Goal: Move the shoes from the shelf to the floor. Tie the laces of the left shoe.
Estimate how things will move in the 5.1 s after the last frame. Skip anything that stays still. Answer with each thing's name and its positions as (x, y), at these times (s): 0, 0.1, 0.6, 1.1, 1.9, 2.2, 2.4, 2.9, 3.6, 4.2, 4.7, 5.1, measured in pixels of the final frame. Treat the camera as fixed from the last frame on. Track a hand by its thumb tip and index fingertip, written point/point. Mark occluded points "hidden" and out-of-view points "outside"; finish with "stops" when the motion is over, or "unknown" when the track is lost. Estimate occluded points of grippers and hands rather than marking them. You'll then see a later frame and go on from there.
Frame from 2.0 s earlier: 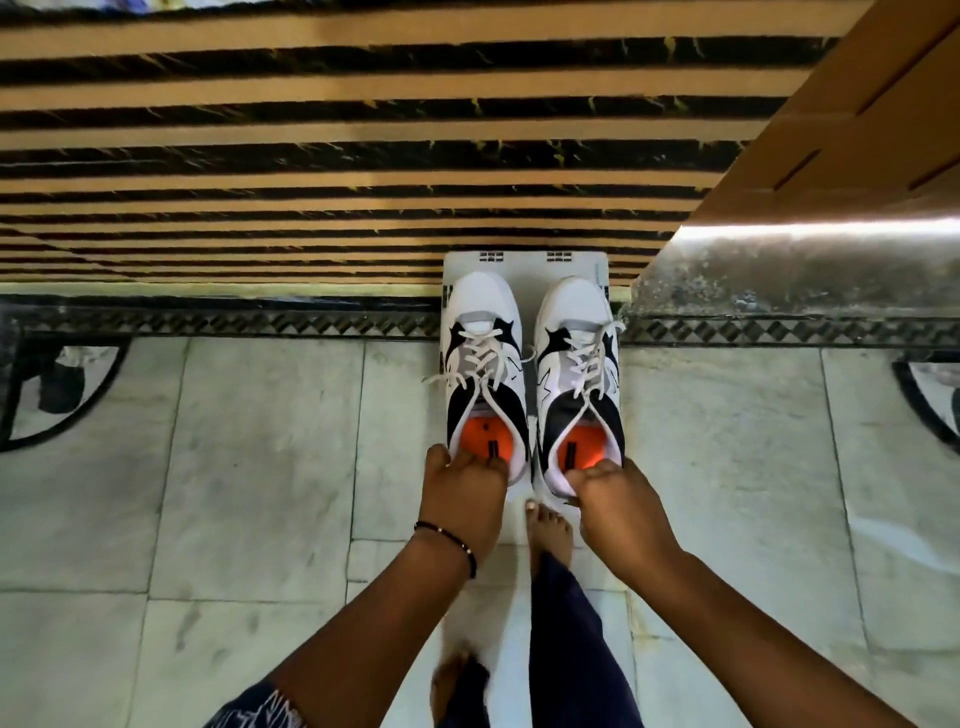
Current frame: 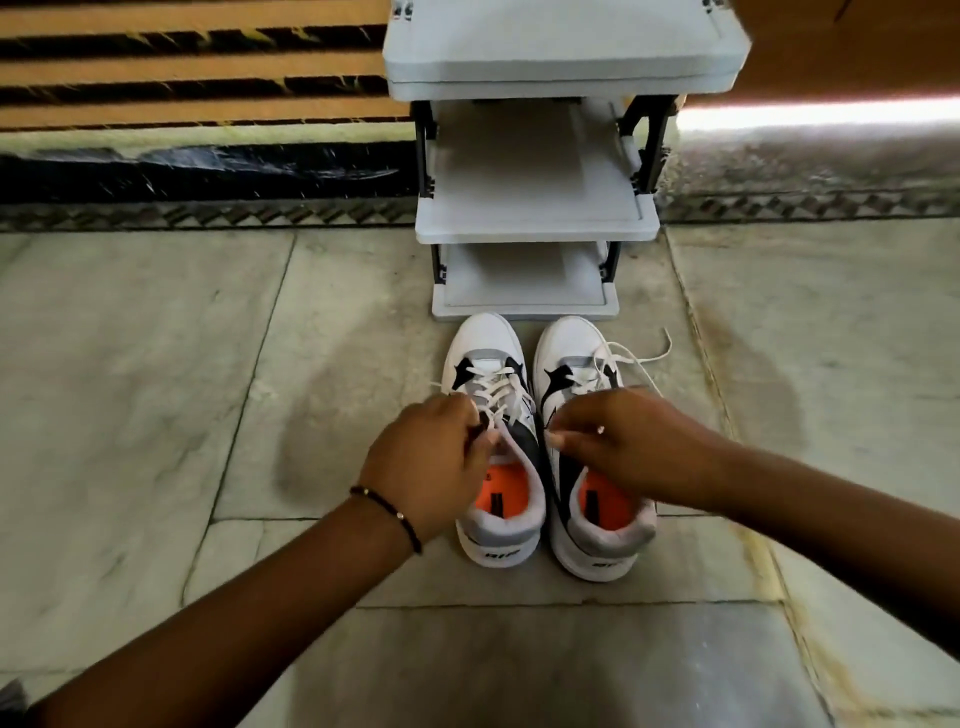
white and black sneaker with orange insole: (492, 443) (494, 440) (486, 442) (471, 468) (467, 458) stops
left hand: (499, 424)/(482, 417) (483, 416)/(457, 413) (450, 388)/(462, 390) (502, 366)/(526, 352) (454, 364)/(484, 343) (457, 399)/(492, 374) (485, 411)/(492, 406) (489, 407)/(499, 413) (464, 391)/(481, 360) (321, 398)/(328, 391) (447, 432)/(452, 422) (452, 420)/(463, 414)
right hand: (551, 430)/(564, 445) (512, 430)/(541, 443) (525, 380)/(515, 390) (471, 428)/(464, 441) (478, 372)/(470, 391) (488, 392)/(477, 392) (493, 396)/(478, 396) (505, 387)/(493, 381) (497, 379)/(481, 380) (624, 359)/(634, 385) (488, 439)/(483, 424) (482, 429)/(489, 431)

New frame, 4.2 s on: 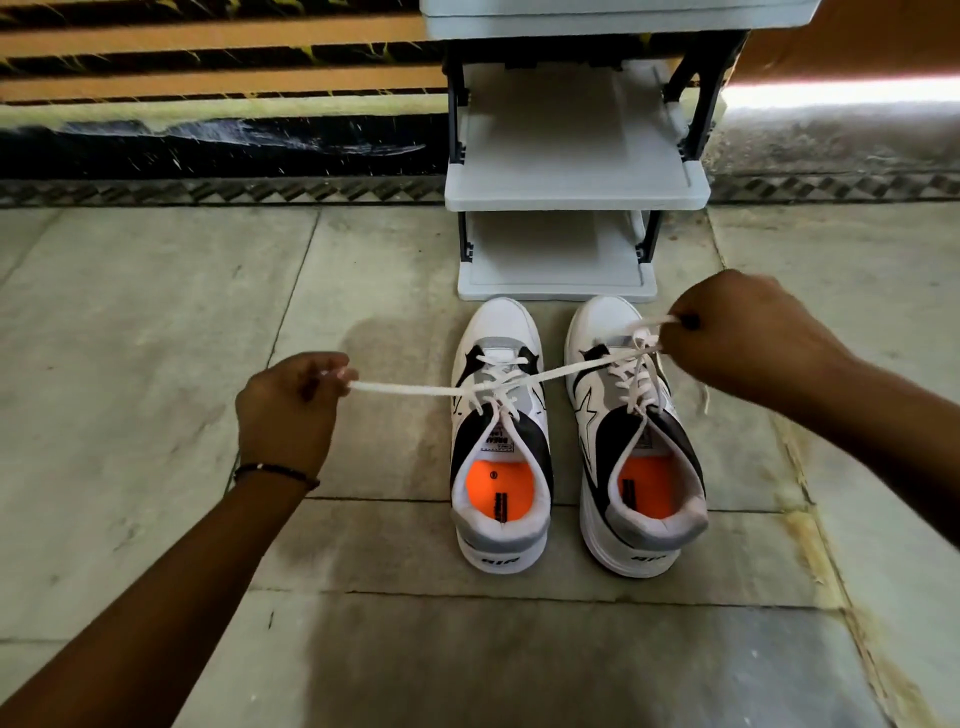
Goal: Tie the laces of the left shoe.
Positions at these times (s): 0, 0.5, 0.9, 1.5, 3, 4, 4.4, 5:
left hand: (342, 367)/(349, 360) (474, 408)/(479, 398) (481, 394)/(492, 389) (428, 413)/(438, 426) (452, 356)/(478, 365) (498, 388)/(491, 379) (488, 381)/(482, 383) (490, 382)/(491, 358)
right hand: (675, 329)/(687, 357) (519, 414)/(514, 400) (512, 405)/(520, 408) (576, 420)/(568, 427) (512, 355)/(496, 366) (500, 400)/(482, 385) (509, 391)/(504, 387) (503, 394)/(497, 393)

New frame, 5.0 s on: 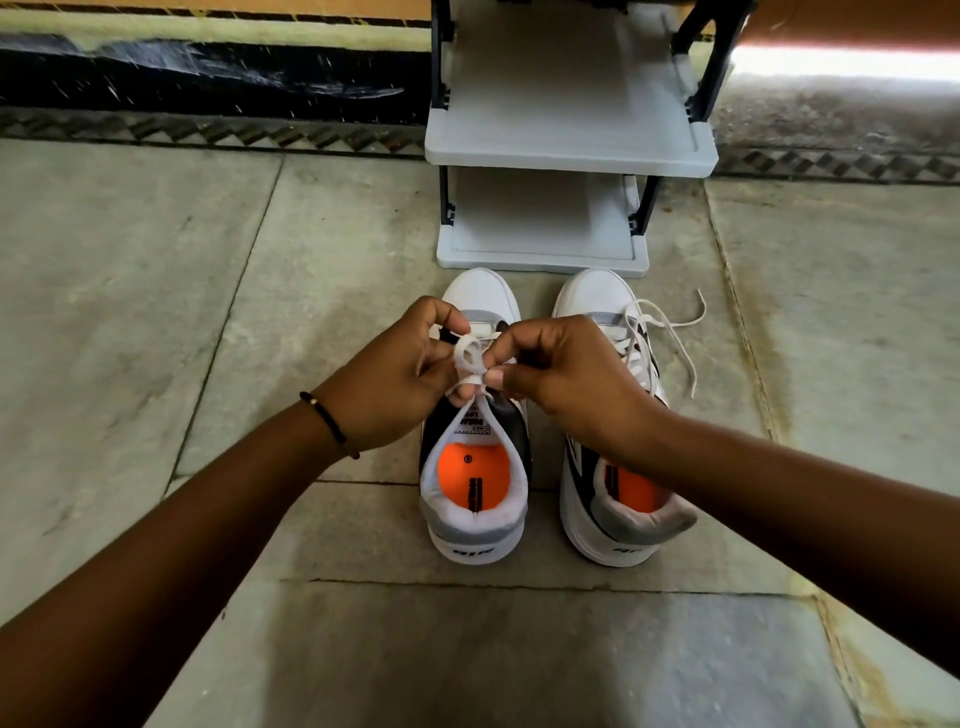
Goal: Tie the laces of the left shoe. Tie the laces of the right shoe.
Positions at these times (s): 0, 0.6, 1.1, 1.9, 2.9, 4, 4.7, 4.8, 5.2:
white and black sneaker with orange insole: (475, 416) (477, 419) (477, 419) (476, 420) (475, 419) (480, 429) (483, 433) (481, 434) (445, 402)
left hand: (471, 360)/(473, 334) (488, 378)/(473, 346) (467, 359)/(487, 348) (420, 344)/(424, 339) (374, 377)/(405, 386) (408, 409)/(447, 393) (481, 449)/(453, 389) (483, 476)/(458, 376) (420, 423)/(422, 361)
right hand: (485, 375)/(478, 374) (482, 364)/(483, 362) (474, 373)/(489, 361) (517, 380)/(523, 373) (574, 409)/(537, 404) (524, 404)/(501, 393) (504, 443)/(510, 410) (512, 444)/(506, 412) (434, 426)/(452, 408)

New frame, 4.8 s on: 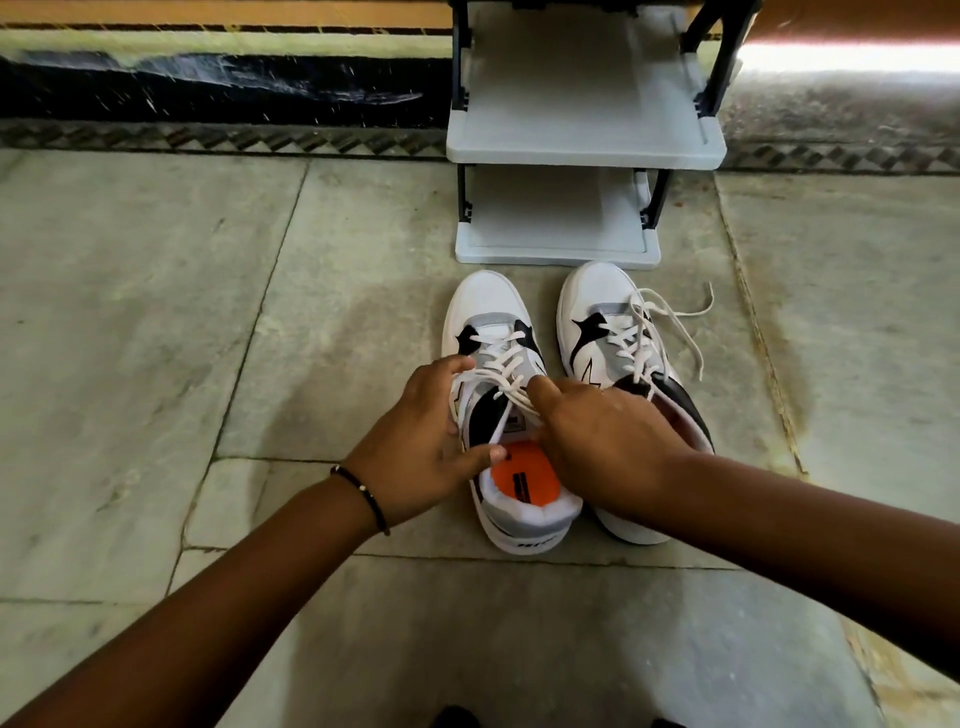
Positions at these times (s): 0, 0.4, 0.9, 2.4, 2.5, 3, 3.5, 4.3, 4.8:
white and black sneaker with orange insole: (504, 410) (470, 382) (485, 400) (496, 389) stops
white and black sneaker with orange insole: (630, 398) (630, 398) (639, 408) (648, 401) (647, 401) (625, 404) (611, 388) (592, 389) (595, 387)
left hand: (505, 451)/(480, 359) (446, 401)/(446, 345) (439, 394)/(451, 344) (654, 314)/(672, 312) (636, 318)/(641, 334) (630, 377)/(643, 370) (635, 330)/(652, 335) (444, 328)/(441, 340) (574, 343)/(586, 333)
right hand: (532, 422)/(526, 392) (458, 405)/(475, 389) (669, 368)/(667, 348) (635, 336)/(624, 365) (644, 315)/(640, 356) (633, 311)/(637, 346) (640, 305)/(632, 332) (696, 359)/(702, 392) (636, 373)/(625, 366)

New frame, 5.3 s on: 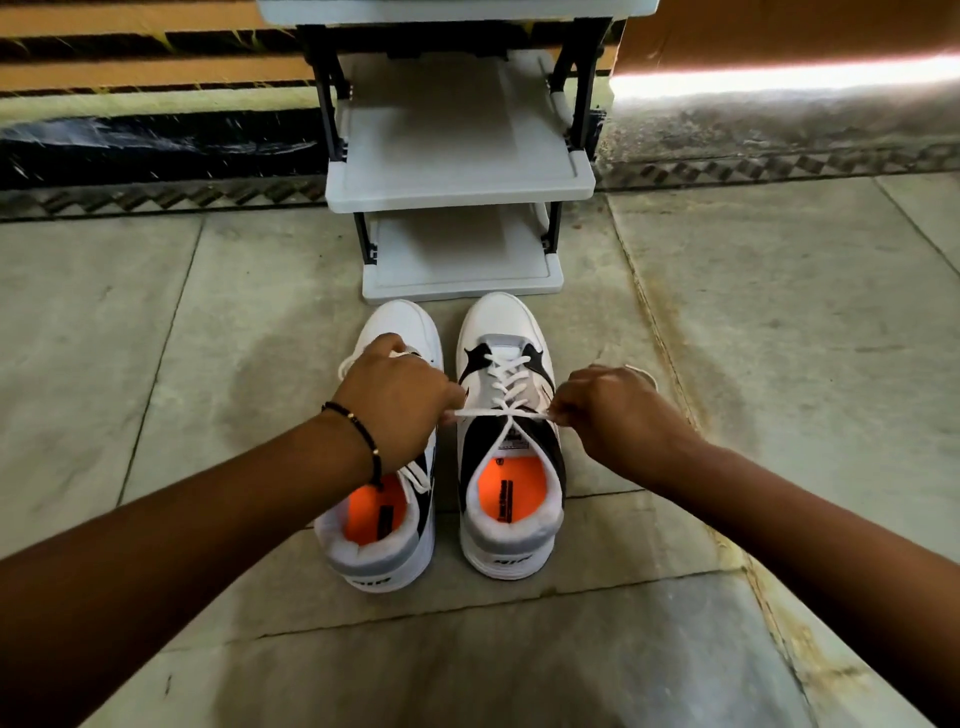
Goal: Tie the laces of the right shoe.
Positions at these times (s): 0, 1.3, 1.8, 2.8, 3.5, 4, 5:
left hand: (437, 399)/(449, 413) (473, 346)/(481, 394) (496, 373)/(526, 360) (500, 376)/(505, 378) (502, 374)/(501, 371) (514, 396)/(507, 363) (510, 409)/(517, 371)
right hand: (568, 407)/(555, 419) (554, 332)/(561, 366) (522, 366)/(493, 365) (508, 400)/(497, 384) (515, 376)/(496, 359) (526, 389)/(514, 388) (520, 396)/(518, 387)

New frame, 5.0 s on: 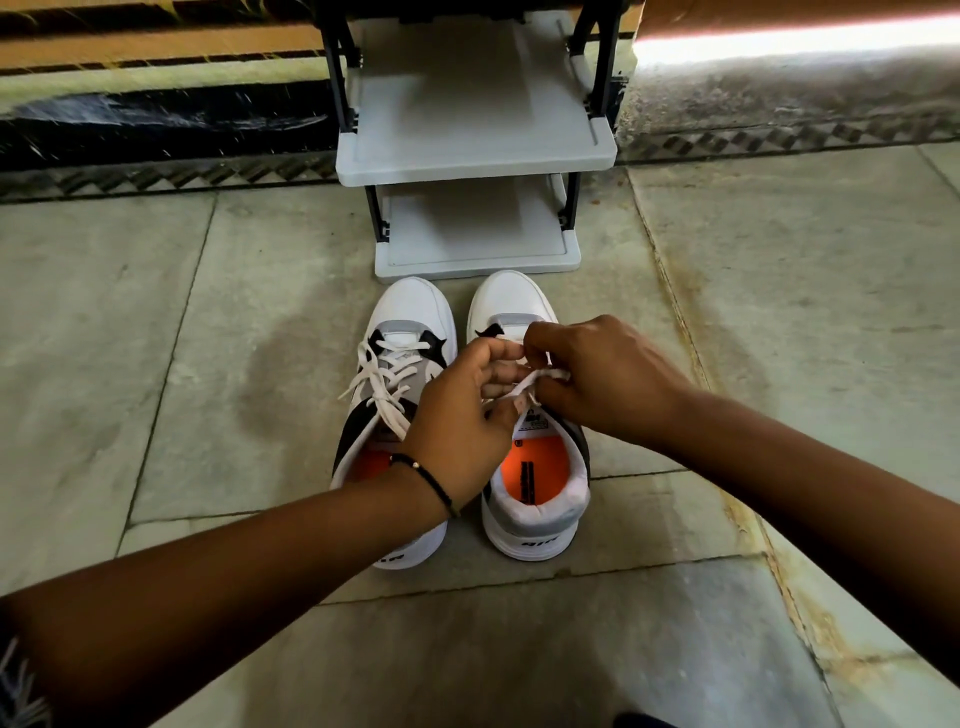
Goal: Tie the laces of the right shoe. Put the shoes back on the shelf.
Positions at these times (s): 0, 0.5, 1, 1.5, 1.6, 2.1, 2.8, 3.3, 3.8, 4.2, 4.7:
white and black sneaker with orange insole: (398, 419) (398, 419) (398, 419) (398, 419) (398, 419) (398, 419) (398, 419) (415, 426) (411, 410) (391, 400) hidden
white and black sneaker with orange insole: (523, 417) (525, 416) (521, 419) (525, 422) (525, 424) (518, 431) (518, 431) (511, 414) (511, 385) (546, 335) hidden
left hand: (525, 387)/(533, 349) (520, 362)/(537, 355) (443, 375)/(472, 368) (450, 376)/(452, 382) (450, 376)/(450, 382) (381, 382)/(348, 337) (413, 481)/(368, 391) (441, 587)/(463, 517) (429, 544)/(441, 526) outside/(412, 611) unknown
right hand: (536, 374)/(533, 365) (529, 368)/(532, 357) (591, 402)/(565, 422) (620, 397)/(604, 421) (625, 397)/(605, 423) (563, 474)/(569, 419) (549, 445)/(561, 420) (549, 591)/(553, 556) (556, 545)/(538, 552) (635, 562)/(592, 541) unknown

